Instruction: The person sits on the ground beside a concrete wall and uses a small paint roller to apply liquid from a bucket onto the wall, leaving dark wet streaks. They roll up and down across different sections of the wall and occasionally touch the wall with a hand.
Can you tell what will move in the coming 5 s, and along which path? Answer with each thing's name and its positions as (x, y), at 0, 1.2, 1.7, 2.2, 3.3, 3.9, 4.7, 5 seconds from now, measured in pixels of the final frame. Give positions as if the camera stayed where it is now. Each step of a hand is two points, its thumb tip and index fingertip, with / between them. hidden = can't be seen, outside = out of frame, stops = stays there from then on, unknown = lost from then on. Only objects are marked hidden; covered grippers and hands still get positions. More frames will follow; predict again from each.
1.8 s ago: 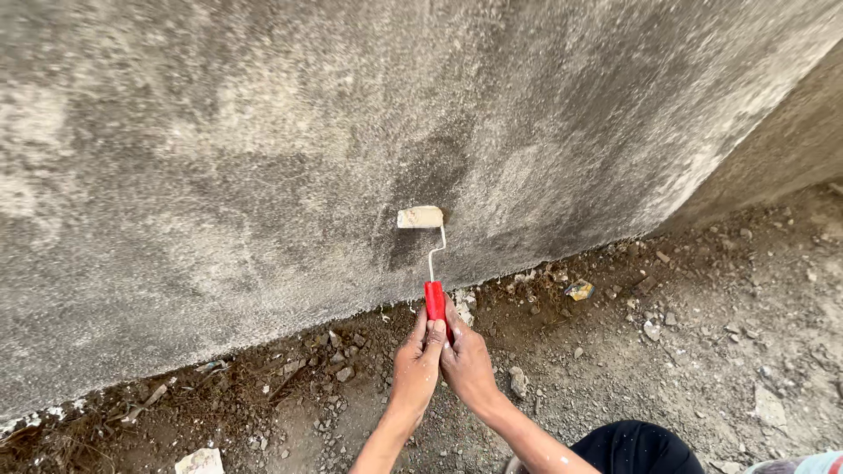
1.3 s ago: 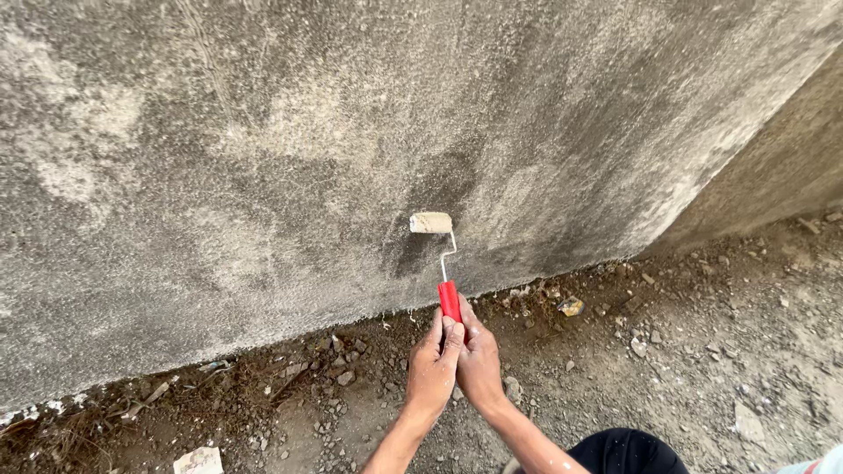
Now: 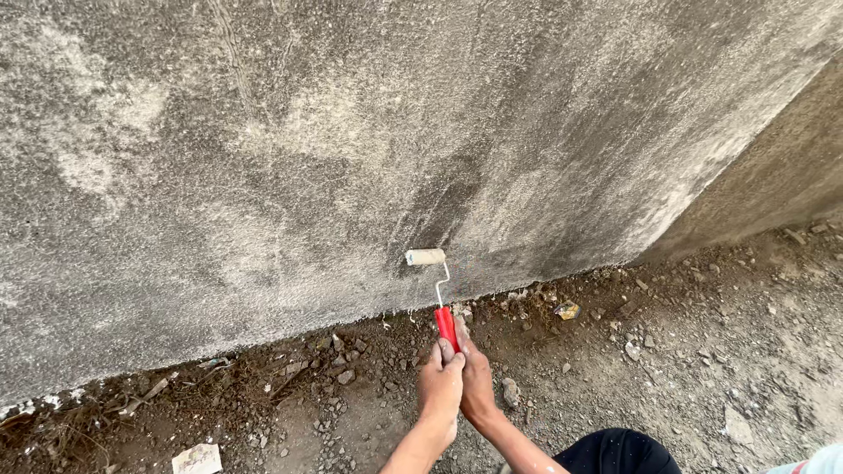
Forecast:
small paint roller with red handle: (441, 308) (425, 331) (437, 312) (461, 200) (479, 198) (435, 295) (424, 297) (442, 266)
left hand: (460, 351)/(446, 333) (452, 379)/(428, 363) (466, 371)/(435, 345) (485, 321)/(454, 274) (457, 335)/(432, 309) (455, 343)/(450, 330) (435, 341)/(443, 347) (446, 337)/(443, 319)
right hand: (449, 338)/(454, 311) (436, 373)/(430, 354) (448, 352)/(440, 341) (464, 252)/(467, 226) (479, 243)/(471, 231) (439, 324)/(433, 323) (428, 330)/(424, 338) (443, 305)/(435, 302)

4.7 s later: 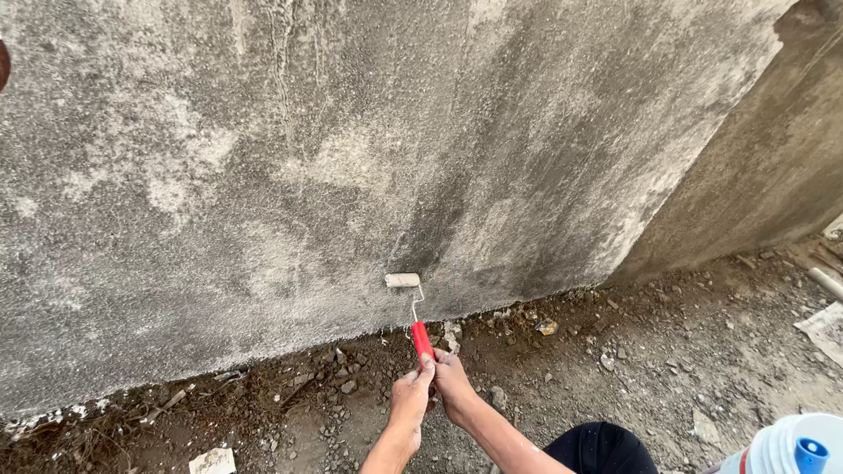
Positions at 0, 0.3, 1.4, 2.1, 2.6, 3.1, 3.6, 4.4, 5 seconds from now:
small paint roller with red handle: (418, 323) (433, 290) (411, 307) (413, 306) (411, 312) (415, 322) (417, 321) (420, 339) (432, 308)
left hand: (429, 363)/(436, 370) (439, 355)/(436, 340) (420, 357)/(425, 351) (424, 354)/(426, 345) (426, 358)/(434, 356) (430, 365)/(436, 362) (430, 364)/(439, 365) (439, 377)/(445, 379) (443, 356)/(449, 347)
right hand: (422, 354)/(419, 362) (436, 327)/(428, 324) (415, 341)/(405, 345) (461, 409)/(455, 402) (450, 420)/(441, 420) (451, 419)/(442, 421) (449, 420)/(440, 425) (438, 398)/(441, 370) (445, 374)/(446, 345)

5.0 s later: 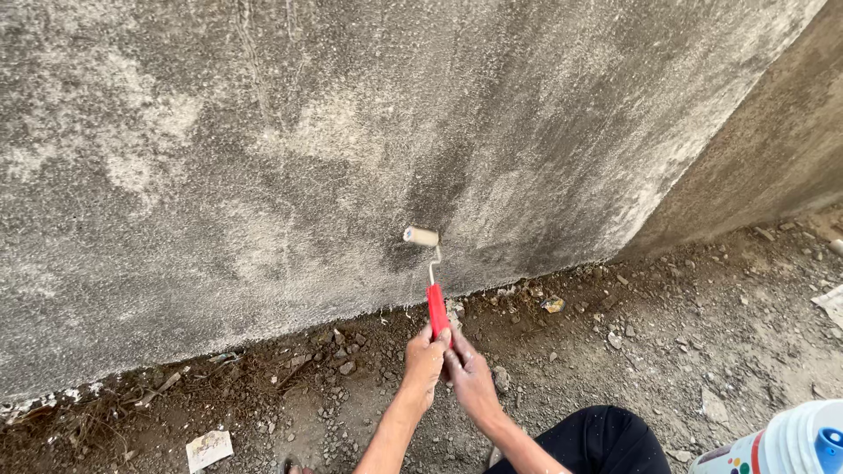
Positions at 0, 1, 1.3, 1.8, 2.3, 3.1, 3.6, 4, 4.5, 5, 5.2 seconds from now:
small paint roller with red handle: (433, 284) (447, 277) (445, 279) (456, 267) (523, 129) (476, 225) (488, 247) (549, 142) (561, 99) (556, 84) outside
left hand: (445, 333)/(451, 324) (461, 327)/(454, 308) (458, 327)/(451, 306) (471, 327)/(453, 301) (502, 327)/(487, 284) (503, 345)/(492, 323) (510, 356)/(500, 336) (534, 360)/(518, 326) (550, 332)/(531, 277) (586, 261)/(558, 201) (633, 186)/(600, 127)
right hand: (447, 351)/(448, 322) (455, 340)/(469, 305) (450, 336)/(463, 306) (458, 314)/(455, 305) (507, 185)/(527, 151) (469, 271)/(471, 259) (485, 289)/(489, 281) (531, 189)/(525, 190) (544, 154)/(544, 152) (546, 137)/(549, 129) (585, 52)/(590, 48)

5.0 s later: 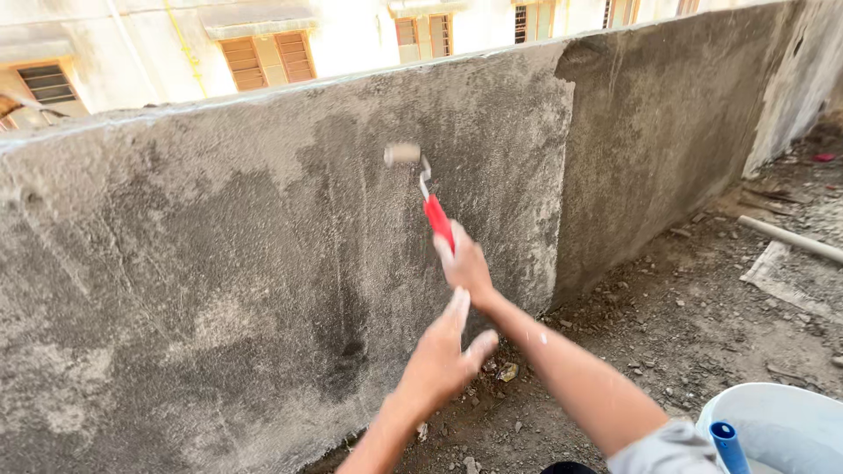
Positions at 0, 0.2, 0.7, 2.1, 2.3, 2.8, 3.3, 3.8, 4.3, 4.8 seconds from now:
small paint roller with red handle: (429, 198) (432, 132) (441, 312) (456, 303) (464, 243) (471, 232) (464, 290) (493, 189) (466, 291) (500, 194)
left hand: (492, 338)/(457, 292) (495, 268)/(459, 228) (532, 434)/(487, 392) (559, 460)/(515, 412) (572, 427)/(525, 370) (537, 339)/(505, 313) (509, 378)/(474, 341) (601, 397)/(574, 356) outside/(559, 444) (617, 381)/(585, 335)
right hand: (438, 238)/(441, 230) (436, 172)/(442, 166) (450, 348)/(456, 332) (467, 336)/(474, 322) (470, 276)/(475, 265) (476, 265)/(480, 264) (471, 319)/(474, 326) (488, 219)/(492, 224) (468, 322)/(468, 317) (497, 222)/(494, 230)

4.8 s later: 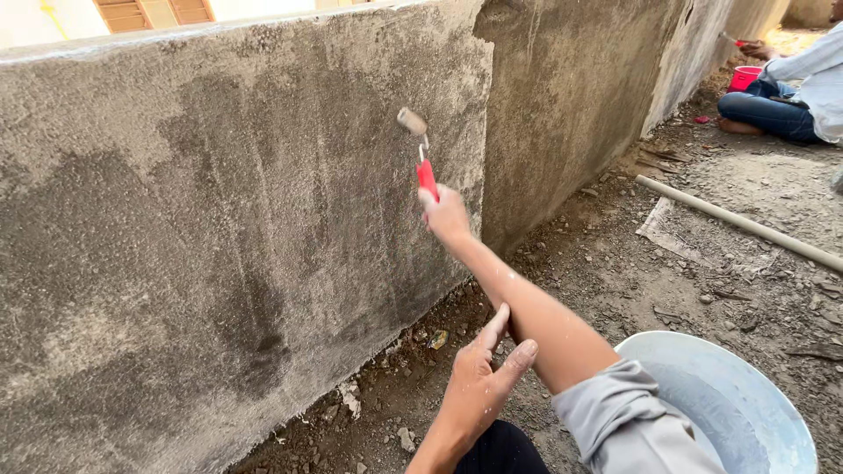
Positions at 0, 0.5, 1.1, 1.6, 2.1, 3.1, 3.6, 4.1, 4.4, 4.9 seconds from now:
small paint roller with red handle: (423, 162) (389, 286) (399, 209) (350, 316) (310, 380) (277, 460) (337, 373) outside (303, 430) (347, 361)
left hand: (533, 347)/(505, 304) (490, 414)/(487, 410) (456, 297)/(416, 276) (365, 355)/(360, 357) (335, 423)/(341, 426) outside (353, 428)/(331, 423) outside (332, 457)/(335, 449) (362, 410)/(357, 400)
right hand: (421, 191)/(419, 200) (395, 315)/(399, 317) (398, 240)/(399, 253) (357, 353)/(358, 356) (321, 417)/(322, 432) outside (324, 410)/(331, 415) outside (324, 444)/(320, 436) (364, 393)/(357, 379)

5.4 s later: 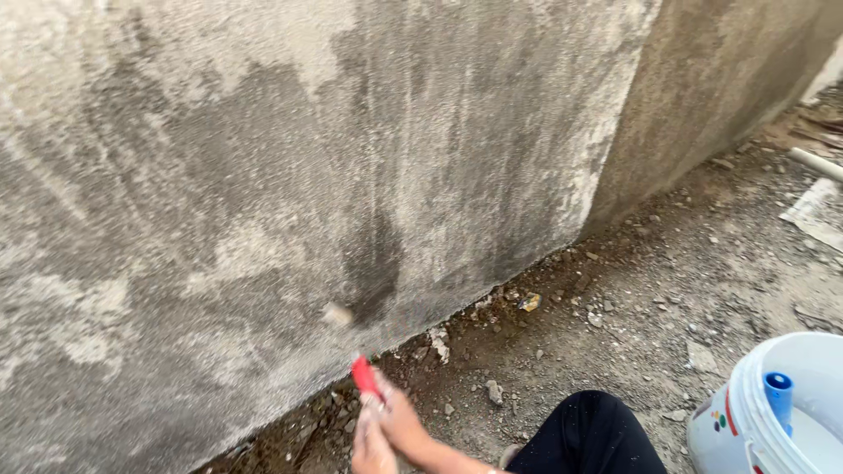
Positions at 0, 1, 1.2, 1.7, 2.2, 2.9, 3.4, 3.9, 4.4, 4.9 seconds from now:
small paint roller with red handle: (360, 359) (450, 311) (482, 277) (558, 50) (530, 164) (476, 121) (404, 164) (406, 170) (407, 236) (382, 140)
left hand: (372, 398)/(371, 388) (449, 375)/(445, 361) (457, 386)/(452, 376) (561, 241)/(546, 204) (596, 294)/(579, 251) (307, 138)/(260, 51) (278, 169)/(262, 114) (263, 151)/(267, 111) (266, 151)/(272, 106) (269, 150)/(276, 104)
right hand: (363, 396)/(366, 367) (457, 342)/(453, 325) (489, 309)/(489, 291) (561, 96)/(567, 68) (531, 195)/(541, 166) (488, 164)/(499, 124) (415, 210)/(426, 168) (416, 215)/(428, 172) (413, 275)/(422, 234) (392, 193)/(406, 148)

